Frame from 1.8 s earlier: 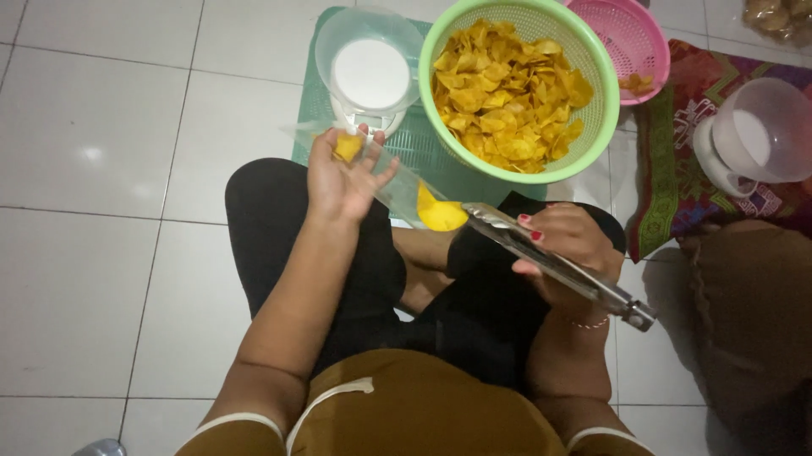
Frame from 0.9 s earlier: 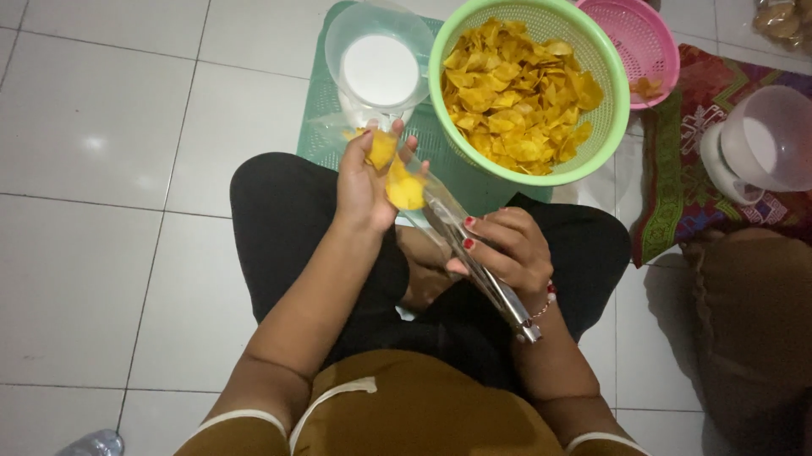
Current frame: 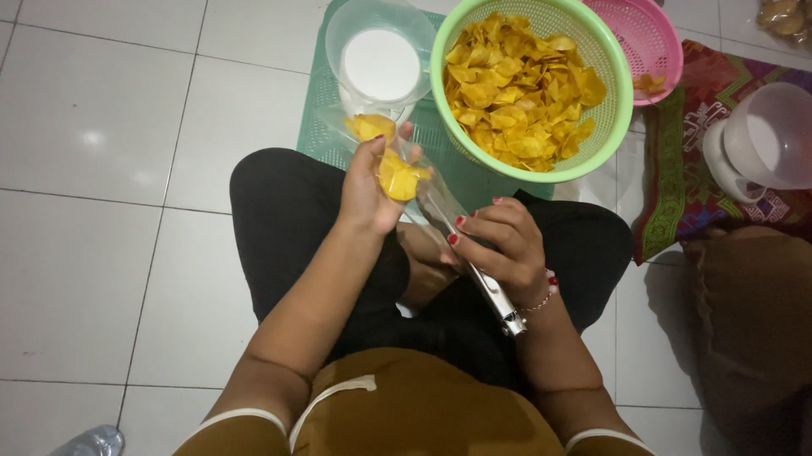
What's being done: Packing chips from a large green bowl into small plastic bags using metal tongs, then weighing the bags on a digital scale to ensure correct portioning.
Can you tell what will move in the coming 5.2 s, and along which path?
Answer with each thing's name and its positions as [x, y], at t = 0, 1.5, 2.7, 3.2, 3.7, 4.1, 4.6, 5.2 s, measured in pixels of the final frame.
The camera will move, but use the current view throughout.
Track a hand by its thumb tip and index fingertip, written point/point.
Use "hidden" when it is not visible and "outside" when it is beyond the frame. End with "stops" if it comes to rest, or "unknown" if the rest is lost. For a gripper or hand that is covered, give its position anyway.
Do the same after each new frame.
metal tongs: [467, 257] [517, 261] [530, 306] [627, 61] [585, 83] [594, 80] [606, 79] [572, 86]
clear plastic bag of chips: [396, 175] [384, 174] [374, 197] [376, 210] [378, 216] stops
yellow chip: [397, 179] [376, 163] [364, 168] [363, 174] [369, 177] stops
left hand: [379, 139]/[390, 125] [358, 134]/[378, 135] [344, 134]/[366, 137] [349, 152]/[376, 135] [357, 152]/[385, 140] [353, 153]/[377, 138] stops
right hand: [442, 249]/[449, 242] [477, 256]/[503, 241] [484, 307]/[495, 286] [629, 54]/[657, 42] [561, 87]/[584, 77] [567, 80]/[592, 68] [581, 73]/[604, 63] [546, 88]/[565, 77]

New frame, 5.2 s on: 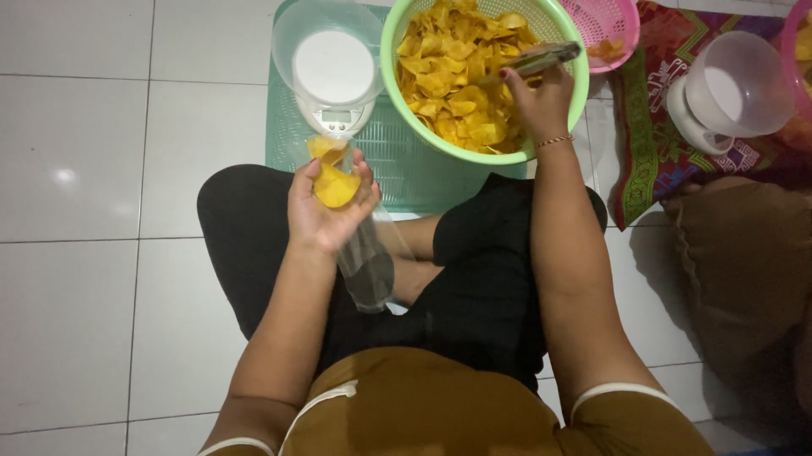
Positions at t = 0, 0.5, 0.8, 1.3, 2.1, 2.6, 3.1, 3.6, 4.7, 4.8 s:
metal tongs: [530, 66] [531, 55] [505, 56] [514, 54] [475, 73] [471, 82] [514, 72] [542, 69] [529, 83] [514, 87]
right hand: [505, 71]/[522, 57] [508, 59]/[529, 47] [484, 58]/[501, 51] [492, 58]/[510, 44] [451, 76]/[465, 80] [444, 87]/[474, 72] [489, 67]/[504, 68] [515, 66]/[539, 58] [502, 81]/[521, 70] [489, 91]/[506, 76]

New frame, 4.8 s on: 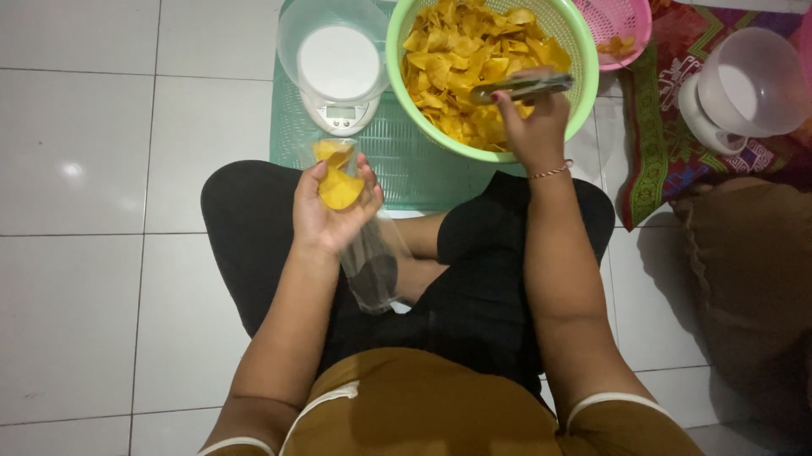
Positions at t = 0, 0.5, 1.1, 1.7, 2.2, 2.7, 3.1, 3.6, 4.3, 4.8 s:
metal tongs: [521, 87] [523, 91] [553, 79] [547, 79] [583, 110] [479, 297] [439, 284] [468, 263] [477, 240] [473, 260]
clear plastic bag of chips: [355, 225] [354, 225] [354, 225] [358, 226] [355, 217] [367, 220] [372, 212] [367, 207] [370, 196] [365, 198]
yellow chip: hidden hidden hidden hidden [450, 119] [370, 229] [358, 200] [364, 201] [364, 193] [370, 203]
left hand: [324, 167]/[346, 150] [324, 166]/[345, 150] [324, 167]/[345, 151] [326, 167]/[347, 151] [317, 161]/[338, 158] [305, 157]/[335, 154] [312, 160]/[341, 149] [297, 161]/[333, 146] [347, 180]/[338, 150] [349, 181]/[323, 147]
right hand: [496, 92]/[514, 77] [495, 100]/[513, 84] [534, 76]/[543, 73] [531, 73]/[545, 73] [585, 82]/[588, 91] [452, 313]/[462, 300] [416, 292]/[429, 287] [445, 270]/[462, 259] [456, 249]/[477, 234] [452, 266]/[471, 256]

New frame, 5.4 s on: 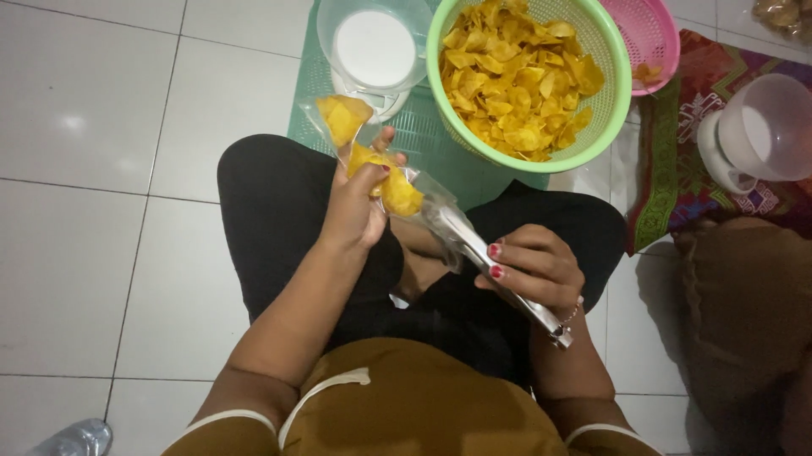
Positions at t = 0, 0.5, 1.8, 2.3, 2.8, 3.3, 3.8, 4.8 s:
metal tongs: [497, 269] [496, 263] [508, 263] [579, 255] [495, 272] [475, 255] [476, 249] [535, 289]
clear plastic bag of chips: [391, 184] [389, 183] [378, 196] [380, 194] [396, 196] [399, 195] [402, 189] [392, 188]
yellow chip: [367, 162] [371, 162] [360, 165] [350, 156] [382, 166] hidden hidden hidden
yellow chip: [401, 194] [399, 191] [395, 224] [474, 235] [401, 198] [394, 179] [397, 171] [361, 142]
left hand: [386, 169]/[368, 128] [381, 188]/[372, 117] [330, 131]/[354, 119] [324, 125]/[349, 121] [357, 132]/[377, 121] [363, 142]/[383, 131] [376, 153]/[385, 147] [340, 133]/[364, 127]
right hand: [475, 269]/[491, 273] [475, 267]/[497, 261] [496, 281]/[519, 266] [592, 278]/[606, 249] [469, 278]/[494, 276] [452, 259]/[473, 252] [450, 247]/[477, 238] [495, 300]/[544, 265]

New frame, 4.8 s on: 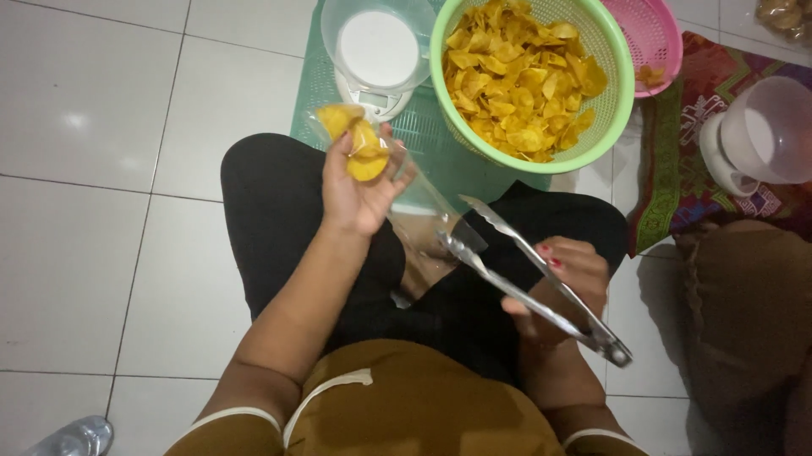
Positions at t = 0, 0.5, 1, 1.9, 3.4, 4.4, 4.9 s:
metal tongs: [539, 289] [610, 270] [602, 89] [652, 115] [508, 305] [477, 291] [500, 292]
yellow chip: hidden hidden hidden [557, 78] [402, 192] [405, 181] [392, 182]
left hand: [345, 132]/[369, 126] [352, 138]/[384, 131] [354, 142]/[380, 136] [351, 143]/[382, 138] [352, 135]/[376, 121] [361, 145]/[377, 121] [344, 132]/[361, 115]
right hand: [499, 299]/[549, 265] [568, 293]/[629, 243] [579, 83]/[604, 74] [644, 102]/[654, 101] [476, 308]/[489, 293] [462, 296]/[462, 295] [469, 307]/[491, 293]

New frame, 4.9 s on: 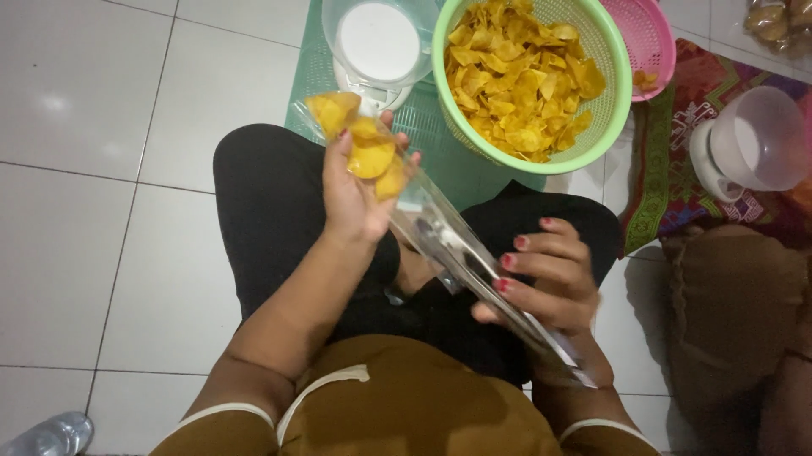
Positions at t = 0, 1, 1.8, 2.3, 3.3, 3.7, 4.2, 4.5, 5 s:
metal tongs: [500, 294] [611, 96] [564, 116] [611, 113] [500, 297] [469, 276] [520, 308] [543, 293] [530, 284]
clear plastic bag of chips: [387, 187] [378, 189] [378, 191] [382, 191] [403, 198] [404, 194] [382, 188] [377, 185] [388, 185]
yellow chip: [391, 180] [374, 178] [376, 180] [377, 180] hidden hidden hidden hidden hidden
yellow chip: hidden hidden hidden [528, 90] [413, 197] [402, 186] hidden hidden hidden
left hand: [343, 128]/[361, 110] [332, 135]/[343, 113] [332, 131]/[350, 121] [338, 136]/[353, 116] [359, 133]/[384, 120] [366, 137]/[392, 126] [329, 129]/[352, 116] [323, 127]/[346, 113] [337, 118]/[368, 110]
right hand: [468, 308]/[492, 295] [599, 95]/[610, 88] [540, 113]/[560, 100] [601, 109]/[612, 101] [475, 293]/[485, 291] [454, 280]/[452, 273] [478, 325]/[511, 301] [493, 305]/[549, 274] [489, 288]/[523, 271]

